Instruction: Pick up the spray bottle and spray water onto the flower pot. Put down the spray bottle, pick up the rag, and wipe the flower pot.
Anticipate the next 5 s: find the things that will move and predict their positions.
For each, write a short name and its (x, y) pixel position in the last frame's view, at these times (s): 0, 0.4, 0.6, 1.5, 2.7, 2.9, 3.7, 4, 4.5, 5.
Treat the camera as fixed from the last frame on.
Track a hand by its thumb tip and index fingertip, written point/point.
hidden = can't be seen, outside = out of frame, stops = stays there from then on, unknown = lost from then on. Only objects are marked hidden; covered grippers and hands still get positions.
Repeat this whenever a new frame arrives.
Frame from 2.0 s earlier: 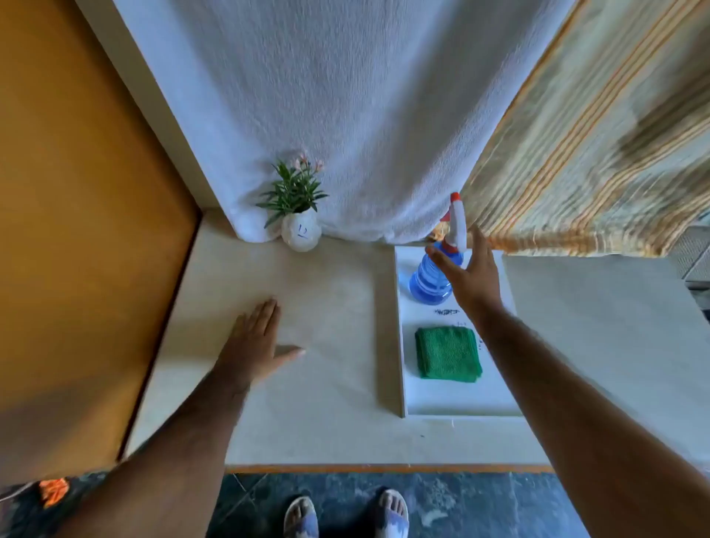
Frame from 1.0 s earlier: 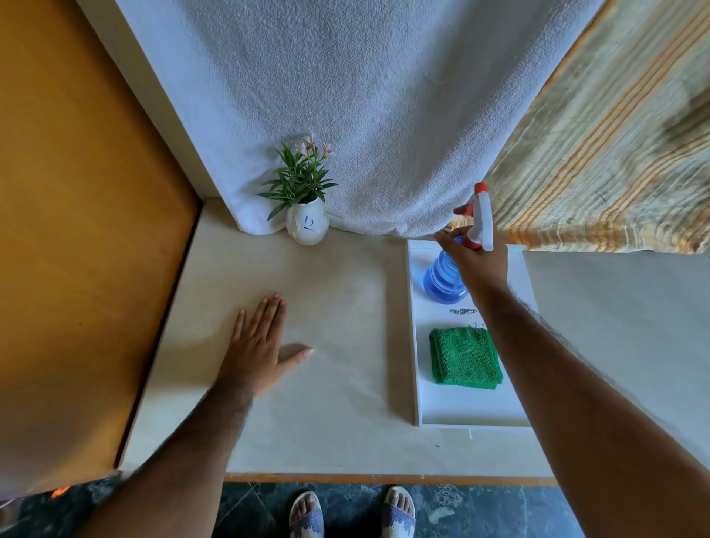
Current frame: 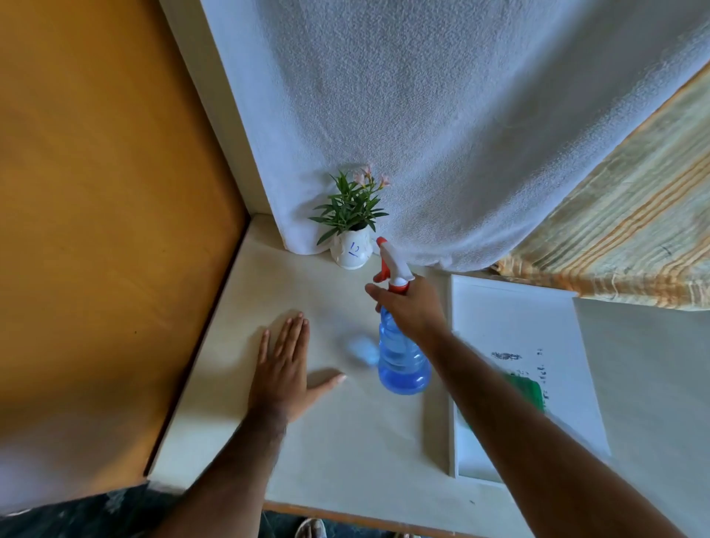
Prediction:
blue spray bottle: (401, 326) (390, 330) (388, 328) (390, 328) (518, 301) (515, 304) (521, 300) stops
folded green rag: (522, 394) (522, 394) (522, 394) (522, 394) (522, 394) (522, 394) (522, 394) (510, 408) (484, 370) (362, 278)
right hand: (368, 287)/(376, 285) (350, 279)/(367, 294) (346, 272)/(365, 294) (352, 276)/(370, 290) (513, 263)/(530, 257) (512, 266)/(530, 264) (479, 438)/(505, 375) (490, 432)/(507, 383) (495, 398)/(488, 354) (381, 291)/(368, 266)

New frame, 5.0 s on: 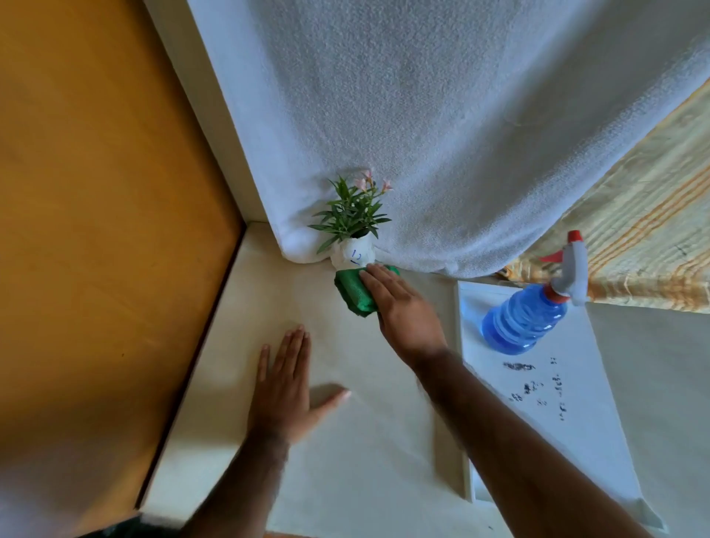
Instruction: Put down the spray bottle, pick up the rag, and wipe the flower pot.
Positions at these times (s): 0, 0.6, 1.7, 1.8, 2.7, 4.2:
folded green rag: (365, 288) (352, 270) (342, 275) (340, 266) (340, 264) (349, 265)
right hand: (385, 301)/(370, 275) (367, 283)/(356, 265) (354, 284)/(341, 271) (354, 274)/(341, 261) (355, 269)/(339, 259) (366, 272)/(348, 261)

